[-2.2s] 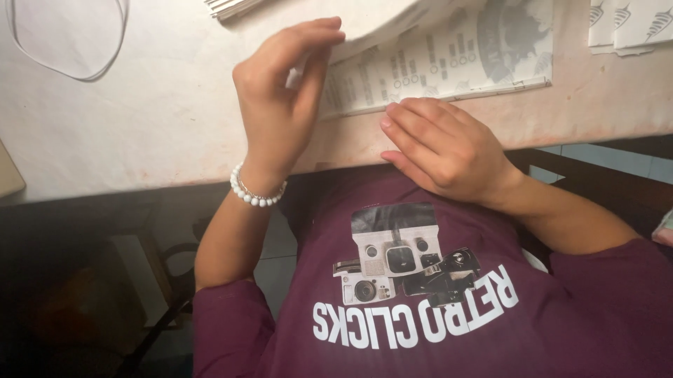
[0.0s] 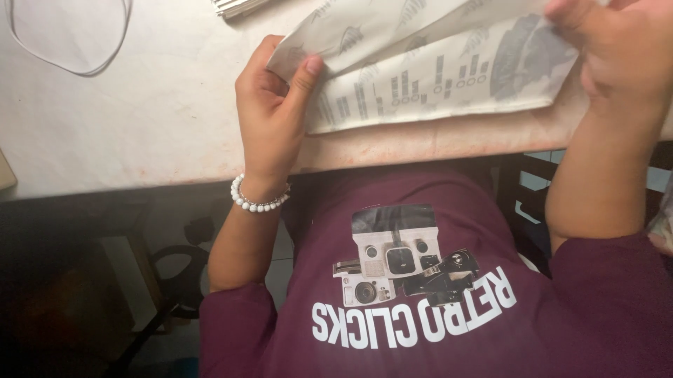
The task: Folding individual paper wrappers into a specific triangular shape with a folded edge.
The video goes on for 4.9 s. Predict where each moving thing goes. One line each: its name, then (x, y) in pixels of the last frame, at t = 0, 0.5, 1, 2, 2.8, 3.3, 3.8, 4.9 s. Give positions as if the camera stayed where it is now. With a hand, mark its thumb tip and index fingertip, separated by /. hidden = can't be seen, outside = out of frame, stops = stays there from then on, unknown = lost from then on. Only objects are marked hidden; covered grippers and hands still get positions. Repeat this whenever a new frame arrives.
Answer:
leaf-print paper wrapper: (389, 47) (406, 70) (430, 61) (447, 54) (405, 59) (399, 50) (384, 46) (407, 37)
leaf-print paper wrapper: (463, 58) (557, 48) (626, 40) stops
left hand: (315, 54)/(314, 56) (303, 67)/(313, 57) (289, 91)/(319, 77) (322, 124)/(337, 123) (281, 105)/(291, 119) (272, 109)/(284, 129) (276, 117)/(304, 107) (272, 123)/(291, 127)

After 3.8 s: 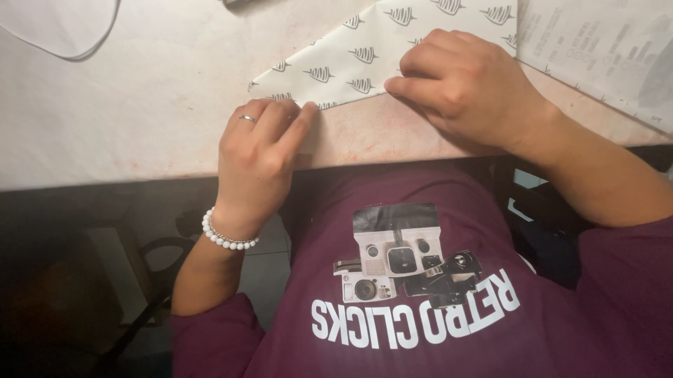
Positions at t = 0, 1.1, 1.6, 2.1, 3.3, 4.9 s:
leaf-print paper wrapper: (389, 50) (412, 43) (404, 32) (414, 37) (378, 39) hidden
leaf-print paper wrapper: (605, 55) (605, 55) (605, 55) (605, 55) (605, 55) (465, 76)
left hand: (283, 113)/(310, 105) (279, 120)/(297, 125) (277, 123)/(297, 125) (272, 125)/(293, 123) (279, 83)/(279, 51) (366, 117)/(367, 30)
right hand: (396, 85)/(395, 84) (423, 86)/(425, 82) (370, 70)/(355, 25) unknown

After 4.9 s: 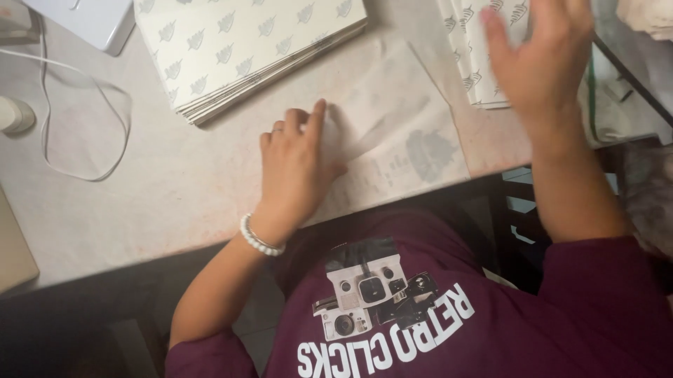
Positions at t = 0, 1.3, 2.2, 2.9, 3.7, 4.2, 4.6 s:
leaf-print paper wrapper: (397, 131) (359, 123) (359, 130) (352, 127) (352, 128) (350, 130) (347, 131)
left hand: (337, 173)/(321, 107) (294, 182)/(289, 174) (290, 190)/(293, 187) (273, 188)/(286, 190) (284, 193)/(289, 193) (282, 191)/(289, 191) (282, 196)/(286, 198)

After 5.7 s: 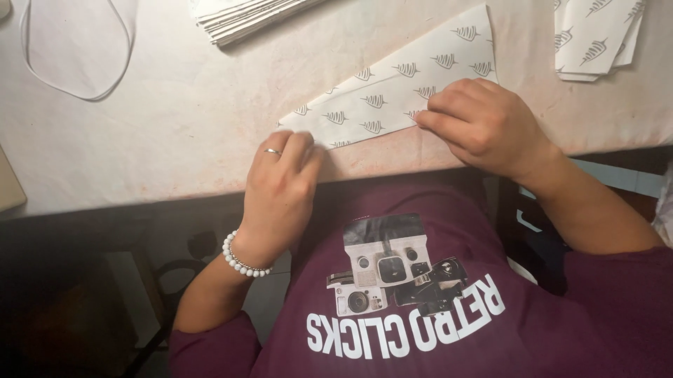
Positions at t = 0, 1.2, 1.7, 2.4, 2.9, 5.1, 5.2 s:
leaf-print paper wrapper: (400, 92) (407, 90) (407, 91) (406, 91) (385, 92) outside outside
left hand: (297, 150)/(312, 155) (298, 153)/(316, 152) (295, 155)/(313, 162) (293, 156)/(307, 170) (296, 159)/(306, 169) outside outside
right hand: (424, 116)/(423, 116) (443, 112)/(441, 113) (443, 115)/(442, 112) (452, 117)/(445, 118) (374, 130)/(349, 77) outside outside

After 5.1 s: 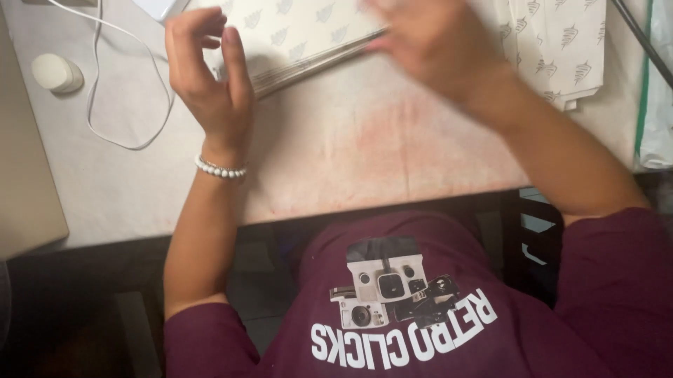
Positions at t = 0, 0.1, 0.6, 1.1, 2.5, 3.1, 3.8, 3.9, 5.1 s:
small bunch of printed paper wrappers: hidden hidden (287, 15) (310, 17) outside (339, 133) (395, 101) (387, 103) (382, 95)
left hand: (222, 28)/(223, 17) (224, 47)/(221, 34) (309, 73)/(296, 64) (272, 35)/(300, 14) (292, 34)/(288, 34) (212, 107)/(270, 86) (303, 139)/(287, 98) (289, 129)/(282, 102) (267, 130)/(280, 111)
right hand: (362, 41)/(356, 1) (335, 54)/(320, 36) (331, 22)/(343, 16) (334, 31)/(324, 2) (338, 7)/(393, 3) (397, 189)/(382, 177) (451, 103)/(504, 42) (437, 110)/(493, 45) (456, 99)/(509, 49)

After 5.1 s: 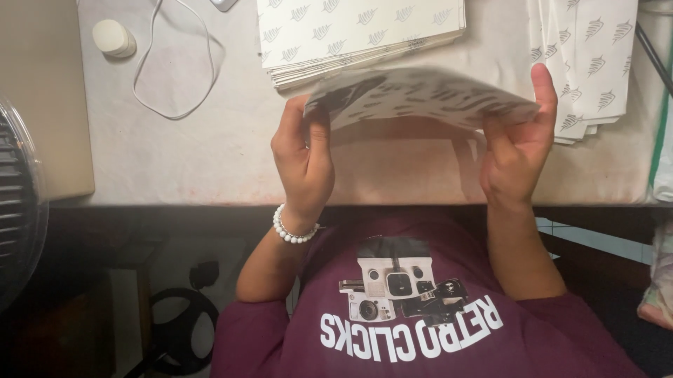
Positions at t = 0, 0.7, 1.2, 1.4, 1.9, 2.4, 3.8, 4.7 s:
small bunch of printed paper wrappers: (421, 97) (418, 110) (414, 111) (417, 91) (421, 107) (400, 99) (402, 158) (407, 155)
left hand: (315, 112)/(329, 97) (312, 108)/(327, 104) (313, 114)/(325, 102) (320, 114)/(330, 100) (320, 109)/(331, 99) (317, 108)/(327, 92) (324, 99)/(322, 109) (346, 127)/(323, 91)
right hand: (487, 112)/(541, 71) (488, 110)/(555, 69) (481, 116)/(544, 72) (479, 116)/(540, 71) (485, 108)/(547, 66) (449, 74)/(453, 61) (396, 95)/(399, 99) (411, 99)/(408, 99)

